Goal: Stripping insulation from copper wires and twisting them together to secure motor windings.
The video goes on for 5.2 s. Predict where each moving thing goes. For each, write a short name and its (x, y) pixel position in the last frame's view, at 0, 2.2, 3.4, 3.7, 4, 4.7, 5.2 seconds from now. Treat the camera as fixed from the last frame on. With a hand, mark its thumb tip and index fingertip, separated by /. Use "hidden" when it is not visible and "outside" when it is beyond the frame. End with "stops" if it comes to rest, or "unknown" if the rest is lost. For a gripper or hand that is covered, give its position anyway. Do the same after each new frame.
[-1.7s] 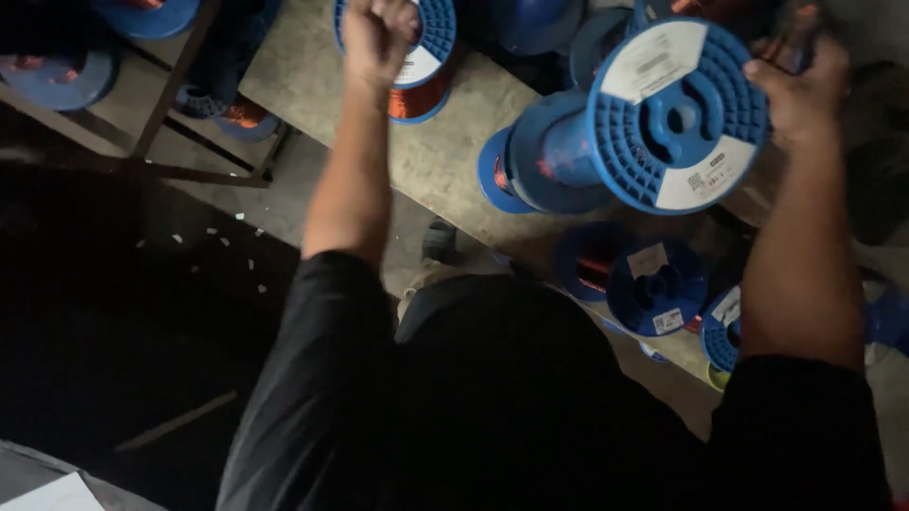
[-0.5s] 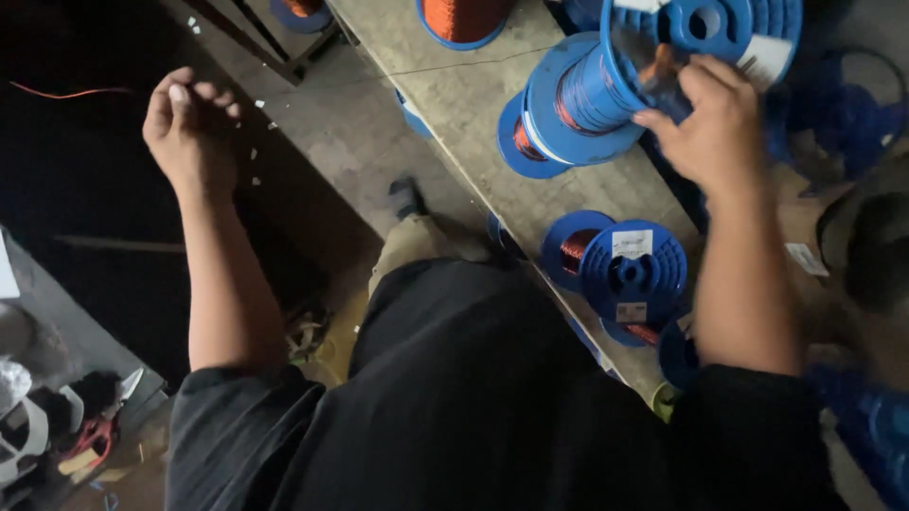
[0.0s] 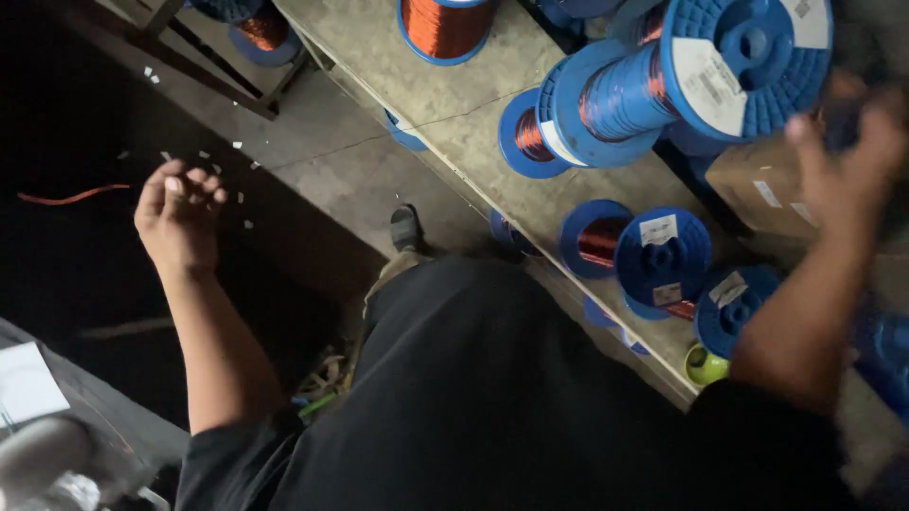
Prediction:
blue and orange cutting pliers: (841, 116) (554, 112) outside outside outside outside outside
length of thin copper wire: (121, 187) hidden hidden hidden hidden outside outside
right hand: (787, 125)/(825, 96) (537, 116)/(552, 104) outside outside outside outside outside

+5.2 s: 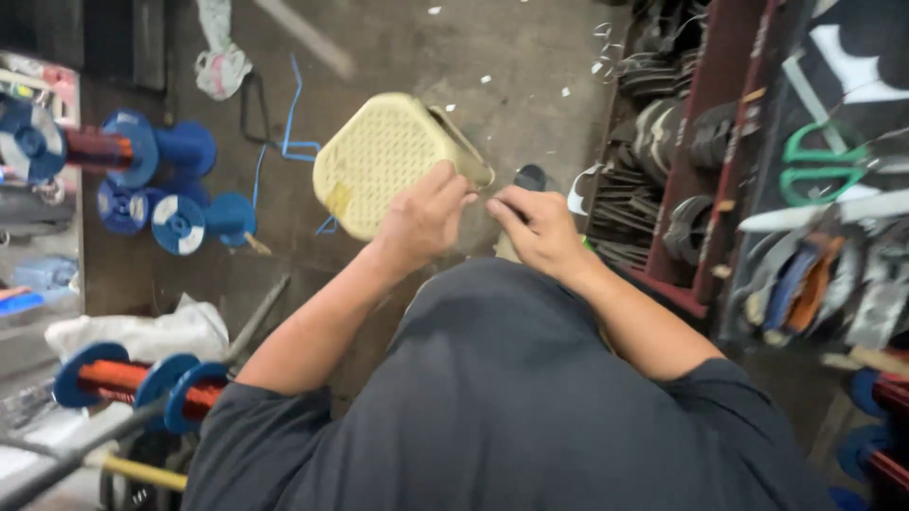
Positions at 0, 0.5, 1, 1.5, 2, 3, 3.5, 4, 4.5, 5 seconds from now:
length of thin copper wire: (481, 197) (612, 49) (617, 36) outside outside outside (495, 10) (487, 24) (453, 59) (489, 56)
left hand: (470, 202)/(465, 201) (503, 18)/(500, 11) (591, 14)/(580, 12) outside outside outside (476, 36)/(482, 37) (469, 39)/(475, 44) (409, 50)/(411, 59) (395, 45)/(395, 56)
right hand: (492, 206)/(493, 218) (747, 82)/(732, 85) (641, 52)/(634, 57) (601, 105)/(601, 106) (616, 68)/(613, 70) (576, 82)/(582, 75) (506, 44)/(507, 41) (496, 32)/(497, 32) (624, 39)/(614, 39) (649, 53)/(640, 51)

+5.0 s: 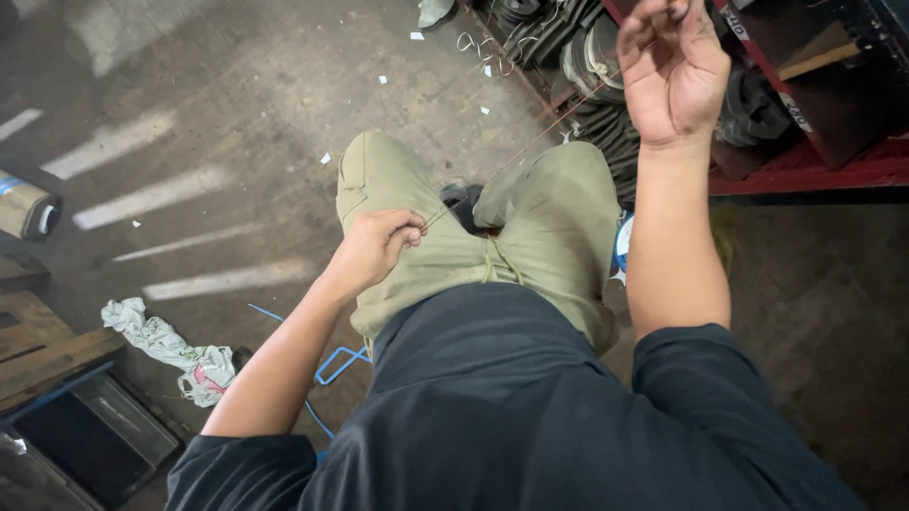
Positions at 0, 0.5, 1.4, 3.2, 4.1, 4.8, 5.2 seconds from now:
blue and orange cutting pliers: outside outside outside outside (645, 144) (631, 164) (623, 159)
length of thin copper wire: (518, 156) (518, 164) (647, 72) (606, 137) (429, 145) (374, 143) (376, 142)
left hand: (407, 229)/(417, 238) (411, 244)/(420, 251) (627, 81)/(627, 94) (590, 131)/(587, 145) (592, 144)/(595, 154) (581, 207)/(571, 222) (577, 201)/(567, 219)
right hand: (695, 7)/(683, 13) (697, 17)/(700, 0) (694, 57)/(679, 43) outside (609, 163)/(612, 125) (595, 190)/(613, 140) (594, 178)/(595, 132)

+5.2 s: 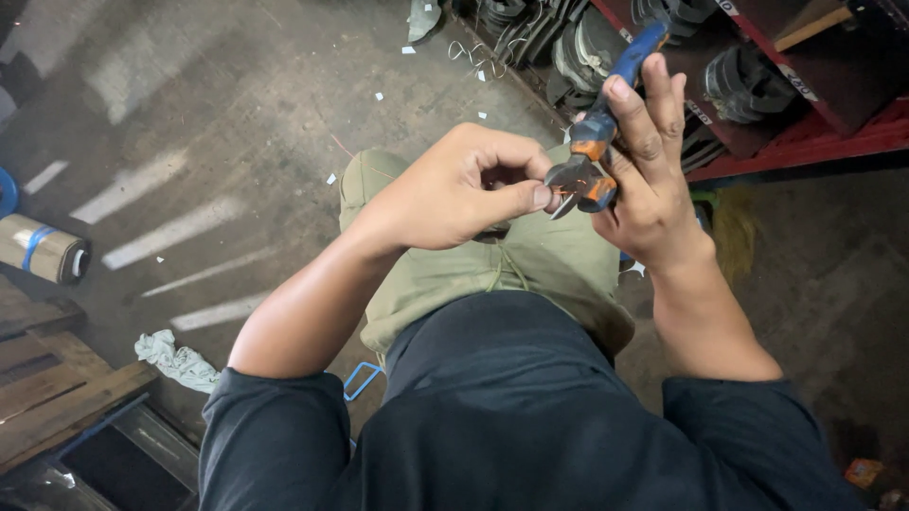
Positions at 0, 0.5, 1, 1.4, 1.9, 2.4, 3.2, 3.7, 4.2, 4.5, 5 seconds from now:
blue and orange cutting pliers: (595, 149) (587, 163) (578, 172) (574, 177) (570, 181) (566, 186) (566, 195) (568, 195) (569, 195) (565, 195) (561, 193)
length of thin copper wire: (352, 159) (550, 205) (545, 209) (544, 210) (537, 211) (531, 219) (532, 227) stops
left hand: (555, 195)/(548, 213) (550, 205)/(549, 220) (545, 211)/(552, 223) (542, 215)/(553, 223) (527, 213)/(546, 222) (523, 220)/(541, 229) (526, 231)/(541, 239) stops
right hand: (577, 171)/(573, 125) (567, 185)/(584, 150) (550, 204)/(574, 150) (549, 220)/(558, 157) (545, 204)/(561, 167) (541, 210)/(564, 165) (541, 209)/(571, 176) (544, 195)/(559, 168) (579, 171)/(559, 155) (564, 179)/(558, 156) (546, 207)/(565, 181)

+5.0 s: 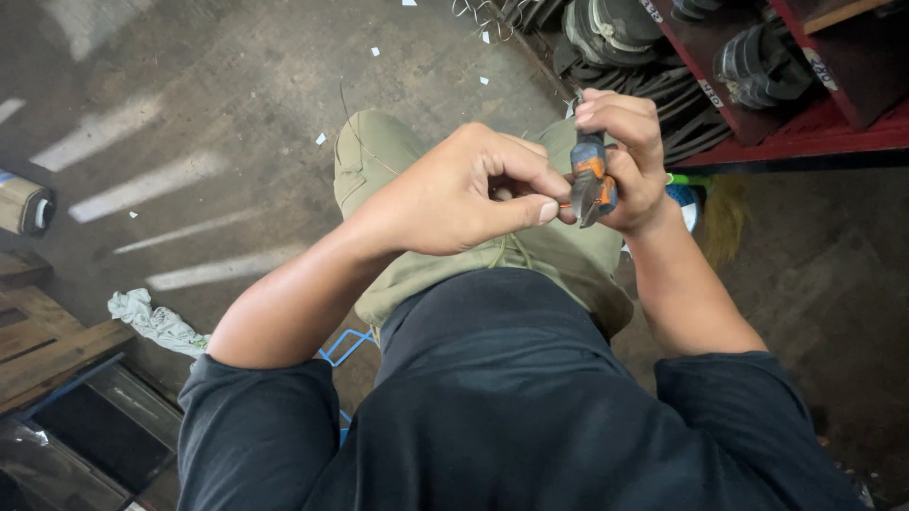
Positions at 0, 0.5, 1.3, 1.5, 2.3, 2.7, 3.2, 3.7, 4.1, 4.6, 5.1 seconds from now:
blue and orange cutting pliers: (592, 170) (590, 168) (591, 172) (588, 174) (583, 176) (580, 178) (583, 180) (575, 171) (653, 143) (645, 171) (649, 162)
length of thin copper wire: (564, 206) (561, 207) (559, 207) (558, 207) (551, 210) (550, 214) (552, 215) (552, 212) (392, 175) (374, 221) (366, 286)
left hand: (557, 210)/(575, 220) (552, 210)/(576, 217) (546, 210)/(572, 217) (544, 210)/(569, 218) (535, 212)/(563, 221) (537, 216)/(565, 222) (538, 218)/(571, 226) (535, 215)/(564, 223) (521, 187)/(550, 189) (551, 192)/(545, 198) (550, 190)/(559, 190)
right hand: (576, 184)/(597, 157) (573, 161)/(574, 142) (559, 180)/(586, 143) (556, 195)/(583, 146) (560, 179)/(582, 151) (549, 186)/(566, 154) (556, 183)/(574, 150) (546, 179)/(550, 146) (596, 166)/(586, 145) (579, 185)/(577, 167) (587, 181)/(603, 133)

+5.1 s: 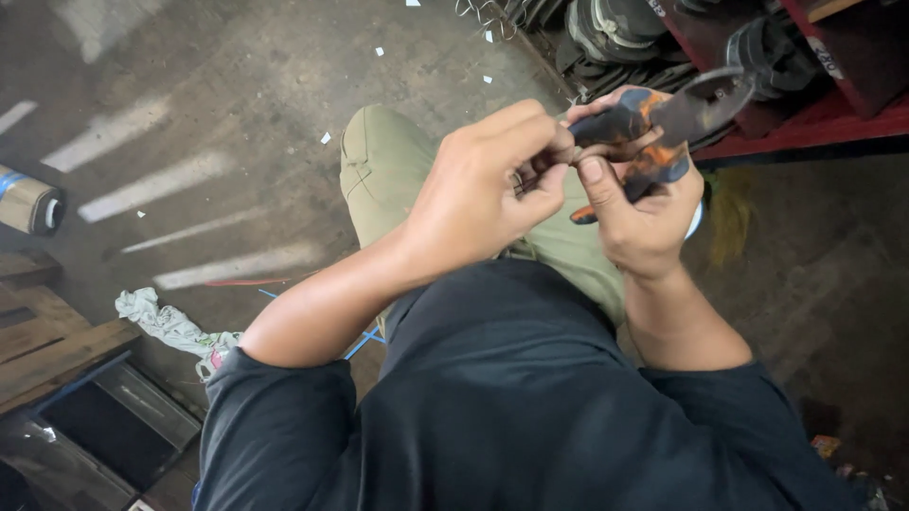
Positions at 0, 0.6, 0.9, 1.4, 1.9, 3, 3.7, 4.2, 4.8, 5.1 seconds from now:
blue and orange cutting pliers: (650, 135) (640, 146) (622, 159) (814, 91) hidden hidden hidden hidden hidden hidden
length of thin copper wire: (369, 263) (385, 232) (389, 220) (374, 203) (444, 131) (415, 161) (451, 189) (450, 167) (454, 180) (488, 164)
left hand: (552, 166)/(561, 164) (559, 176)/(559, 185) (564, 177)/(554, 169) (549, 154)/(559, 151) (648, 84)/(663, 80) (536, 123)/(535, 119) (422, 183)/(419, 186) (434, 162)/(427, 166) (362, 159)/(352, 165) (241, 101)/(259, 89)
right hand: (589, 156)/(605, 108) (590, 168)/(600, 120) (583, 168)/(589, 174) (811, 49)/(819, 63) outside (563, 116)/(559, 87) (622, 195)/(607, 189) (492, 175)/(492, 166) (585, 180)/(581, 186) (614, 158)/(604, 167)

